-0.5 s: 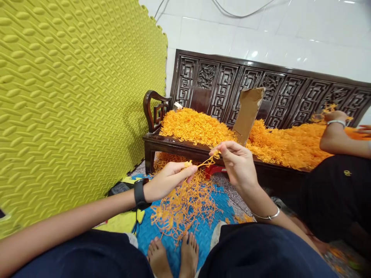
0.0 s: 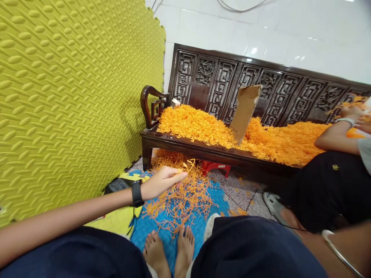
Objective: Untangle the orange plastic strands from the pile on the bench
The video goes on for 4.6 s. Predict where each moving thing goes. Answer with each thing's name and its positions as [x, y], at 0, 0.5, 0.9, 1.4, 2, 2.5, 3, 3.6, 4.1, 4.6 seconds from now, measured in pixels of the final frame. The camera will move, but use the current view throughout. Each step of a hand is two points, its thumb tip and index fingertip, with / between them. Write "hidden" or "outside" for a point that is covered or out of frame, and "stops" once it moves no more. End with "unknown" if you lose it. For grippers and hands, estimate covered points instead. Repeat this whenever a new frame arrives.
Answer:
branched orange plastic strand: [185, 168] [183, 159] [182, 159] [180, 171] [190, 161] [189, 170] [194, 154] [201, 151] [178, 149] [173, 156]
small orange plastic sprig: hidden hidden hidden hidden hidden hidden hidden [222, 136] [326, 142] [225, 103]
left hand: [189, 173]/[178, 187] [185, 166]/[177, 181] [185, 165]/[179, 179] [189, 179]/[185, 186] [188, 171]/[187, 175] [192, 177]/[182, 184] [192, 165]/[186, 177] [201, 158]/[189, 171] [180, 155]/[174, 169] [175, 150]/[183, 146]

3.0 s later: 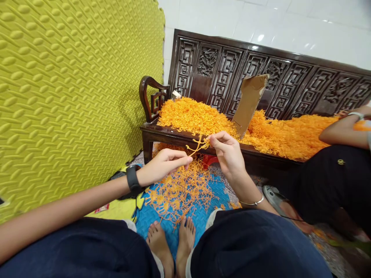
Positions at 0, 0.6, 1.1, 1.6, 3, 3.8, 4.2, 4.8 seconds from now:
branched orange plastic strand: [196, 148] [203, 145] [178, 142] [173, 150] [182, 152] [164, 146] [171, 145] [170, 153]
small orange plastic sprig: hidden [226, 128] [339, 135] [228, 94] hidden hidden hidden hidden
small orange plastic sprig: hidden hidden hidden hidden hidden [262, 143] [258, 87] hidden
left hand: [193, 159]/[187, 171] [203, 152]/[191, 165] [181, 149]/[175, 164] [176, 144]/[183, 140] [190, 151]/[183, 154] [173, 145]/[168, 151] [174, 138]/[178, 145] [174, 133]/[175, 142]
right hand: [210, 139]/[212, 140] [229, 122]/[233, 130] [355, 132]/[355, 136] [208, 125]/[217, 114] [191, 161]/[193, 157] [260, 143]/[266, 143] [239, 107]/[267, 86] [187, 170]/[178, 165]

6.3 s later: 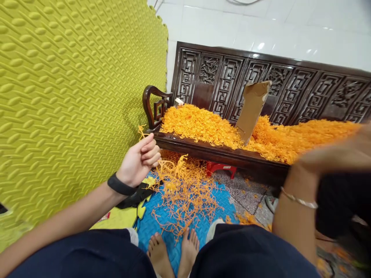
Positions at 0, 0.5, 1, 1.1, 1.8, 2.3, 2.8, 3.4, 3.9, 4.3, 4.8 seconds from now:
branched orange plastic strand: [162, 161] [164, 159] [210, 187] [193, 174] [171, 154] [185, 152] [193, 156] [192, 162] [147, 145] [170, 154] [175, 154]
left hand: [153, 135]/[144, 152] [187, 176]/[172, 186] [190, 179]/[194, 159] [195, 179]/[192, 156] [188, 154]/[195, 157] [198, 163]/[199, 170] [204, 167]/[206, 175] [206, 172]/[199, 181] [161, 154]/[162, 159] [181, 165]/[180, 172] [180, 166]/[178, 176]

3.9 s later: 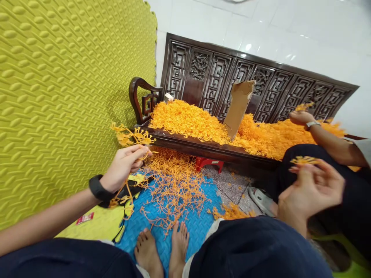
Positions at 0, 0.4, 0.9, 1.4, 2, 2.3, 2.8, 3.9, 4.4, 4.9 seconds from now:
branched orange plastic strand: [132, 139] [158, 149] [163, 149] [166, 149] [170, 152] [140, 145] [163, 149] [174, 156] [150, 144] [160, 150]
small orange plastic sprig: hidden hidden hidden hidden hidden [239, 159] [248, 105] hidden hidden hidden
small orange plastic sprig: hidden hidden hidden hidden hidden hidden hidden hidden [277, 159] [211, 94]
left hand: [148, 148]/[150, 154] [168, 159]/[168, 167] [168, 161]/[166, 171] [173, 157]/[176, 155] [178, 158]/[177, 162] [153, 152]/[152, 154] [168, 151]/[170, 159] [177, 163]/[176, 172] [156, 153]/[154, 163] [162, 157]/[157, 169]

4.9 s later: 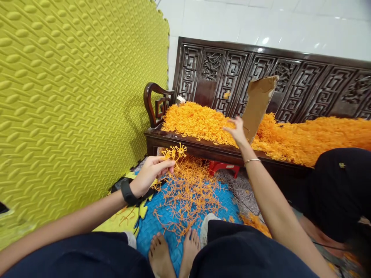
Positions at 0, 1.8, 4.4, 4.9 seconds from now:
branched orange plastic strand: [173, 154] [175, 161] [177, 165] [186, 169]
left hand: [176, 162]/[171, 174] [182, 167]/[175, 178] [187, 171]/[180, 184] [194, 176]/[185, 188]

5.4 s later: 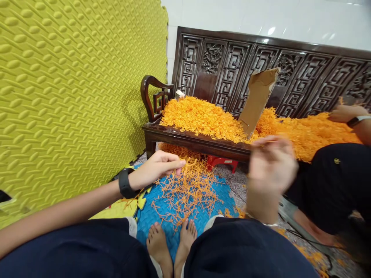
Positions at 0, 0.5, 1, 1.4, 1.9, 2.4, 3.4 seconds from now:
branched orange plastic strand: [181, 164] [179, 158] [169, 147] [165, 154] [194, 156] [204, 156] [264, 203]
left hand: [187, 164]/[178, 178] [180, 157]/[174, 171] [169, 148]/[176, 147] [169, 149]/[175, 142] [170, 153]/[172, 141] [171, 153]/[172, 141] [201, 169]/[196, 148]

